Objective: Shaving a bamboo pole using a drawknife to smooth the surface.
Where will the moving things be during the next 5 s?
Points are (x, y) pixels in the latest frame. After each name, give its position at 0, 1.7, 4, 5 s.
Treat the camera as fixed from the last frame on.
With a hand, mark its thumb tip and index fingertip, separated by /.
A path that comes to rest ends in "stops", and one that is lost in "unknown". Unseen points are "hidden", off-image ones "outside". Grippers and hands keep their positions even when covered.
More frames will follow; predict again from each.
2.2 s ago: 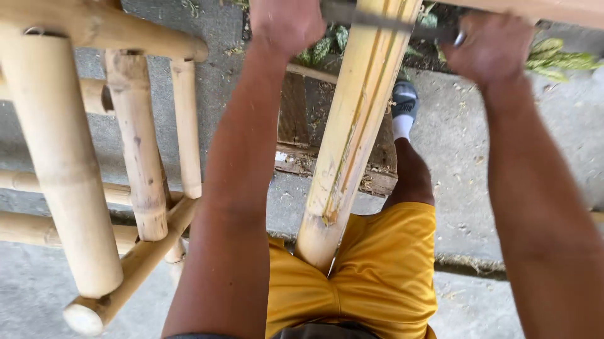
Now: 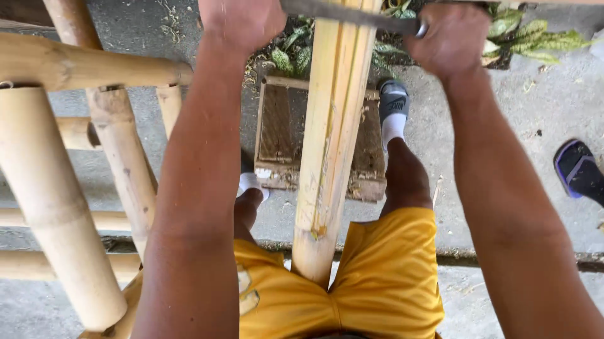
two-handled metal drawknife: (347, 15) (361, 30) outside hidden
left hand: (267, 19)/(264, 24) (286, 28)/(280, 21) unknown

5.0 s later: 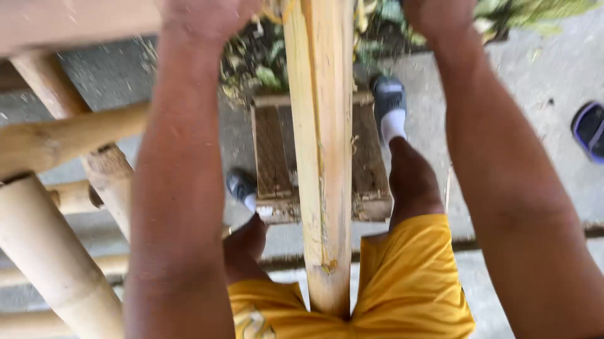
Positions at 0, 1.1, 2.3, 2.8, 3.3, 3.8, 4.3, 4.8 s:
two-handled metal drawknife: hidden (349, 138) (357, 218) (346, 99) (346, 158) (345, 206) (339, 93) outside
left hand: (262, 3)/(250, 3) (284, 141)/(278, 138) (303, 216)/(298, 209) (282, 111)/(277, 116) unknown
right hand: (425, 4)/(416, 3) (404, 136)/(427, 139) (405, 224)/(417, 212) (411, 96)/(428, 88) unknown

